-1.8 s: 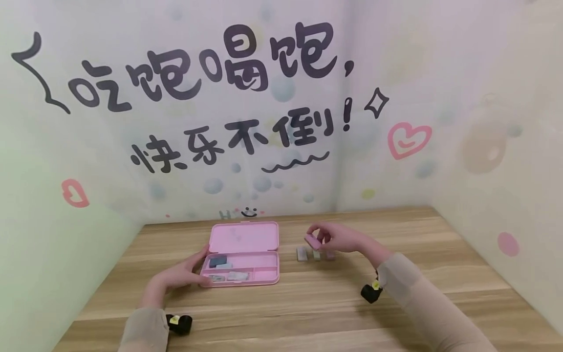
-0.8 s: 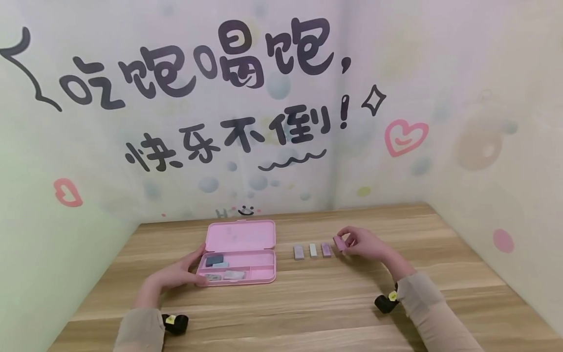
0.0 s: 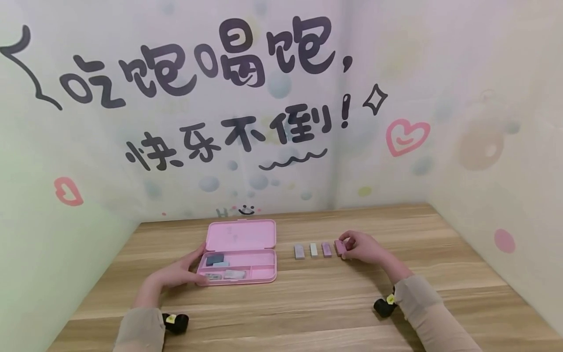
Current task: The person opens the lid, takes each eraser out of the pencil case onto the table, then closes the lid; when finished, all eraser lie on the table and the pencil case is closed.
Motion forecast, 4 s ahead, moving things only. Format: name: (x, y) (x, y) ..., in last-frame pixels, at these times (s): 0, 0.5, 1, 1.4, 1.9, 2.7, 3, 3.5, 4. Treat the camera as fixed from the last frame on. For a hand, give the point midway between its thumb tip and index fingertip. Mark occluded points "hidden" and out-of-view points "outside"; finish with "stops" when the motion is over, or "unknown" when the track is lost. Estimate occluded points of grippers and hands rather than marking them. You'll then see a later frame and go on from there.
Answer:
right hand: (339, 249) (339, 249) (339, 249) (339, 249) (322, 239) (249, 257) (238, 265) (234, 273) (234, 275)

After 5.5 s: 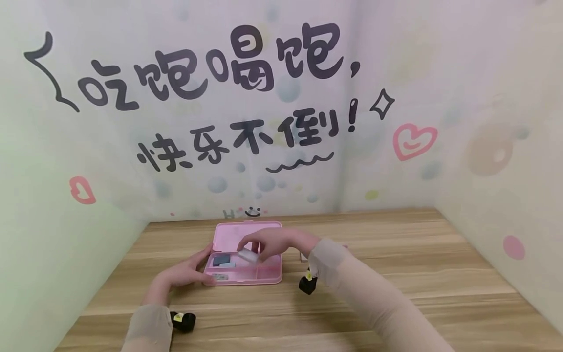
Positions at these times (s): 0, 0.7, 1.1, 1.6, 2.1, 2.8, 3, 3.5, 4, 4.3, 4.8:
long pale lavender eraser: (248, 256) (278, 248) (295, 252) (303, 262) (307, 268) (308, 273) stops
right hand: (249, 256) (277, 249) (294, 253) (301, 264) (305, 271) (305, 274) (305, 275) (305, 276) (305, 276) (305, 275) (287, 261)

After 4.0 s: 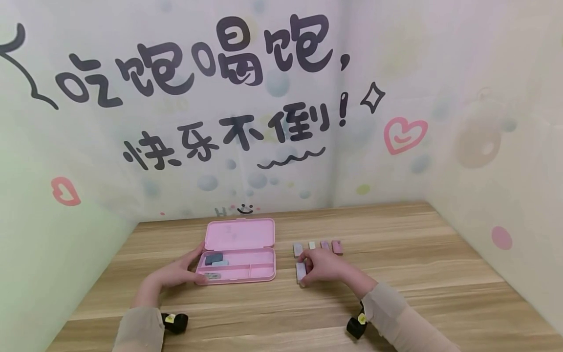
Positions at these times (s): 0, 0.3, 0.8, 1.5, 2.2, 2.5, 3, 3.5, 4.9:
gray-green patterned eraser: (213, 276) (213, 276) (213, 276) (213, 276) (213, 276) (213, 276) (211, 275) (215, 267) (269, 256)
right hand: (298, 273) (298, 272) (280, 258) (225, 264) (212, 273) (212, 274) (213, 274) (216, 267) (270, 255)

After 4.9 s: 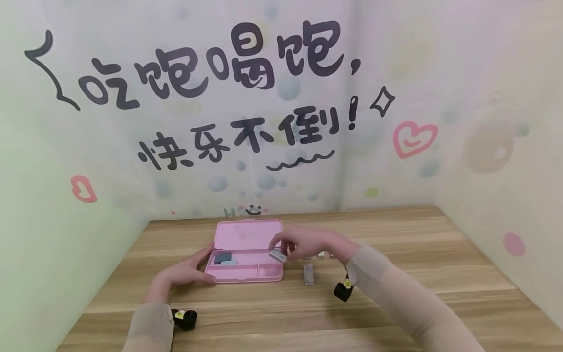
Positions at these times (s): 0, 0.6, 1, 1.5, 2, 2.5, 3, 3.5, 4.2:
gray-green patterned eraser: (278, 256) (313, 267) (323, 269) (327, 271) (326, 273) stops
right hand: (278, 255) (313, 268) (323, 270) (327, 270) (326, 274) (325, 273) (325, 275) (314, 261) (253, 250)

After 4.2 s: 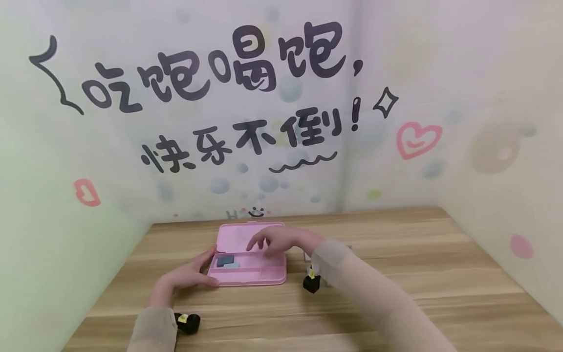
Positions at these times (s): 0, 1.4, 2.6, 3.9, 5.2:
light blue eraser: (231, 265) (231, 265) (241, 248) (278, 247) (339, 263)
right hand: (255, 252) (229, 262) (240, 249) (276, 248) (338, 264)

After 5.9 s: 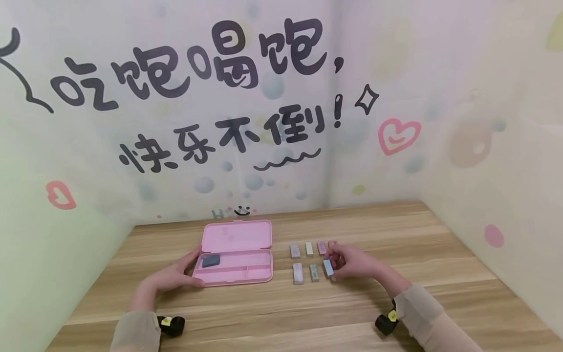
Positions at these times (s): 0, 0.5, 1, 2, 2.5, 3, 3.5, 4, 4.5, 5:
right hand: (327, 269) (327, 270) (327, 272) (310, 256) (266, 248) (234, 247) (218, 253) (211, 259) stops

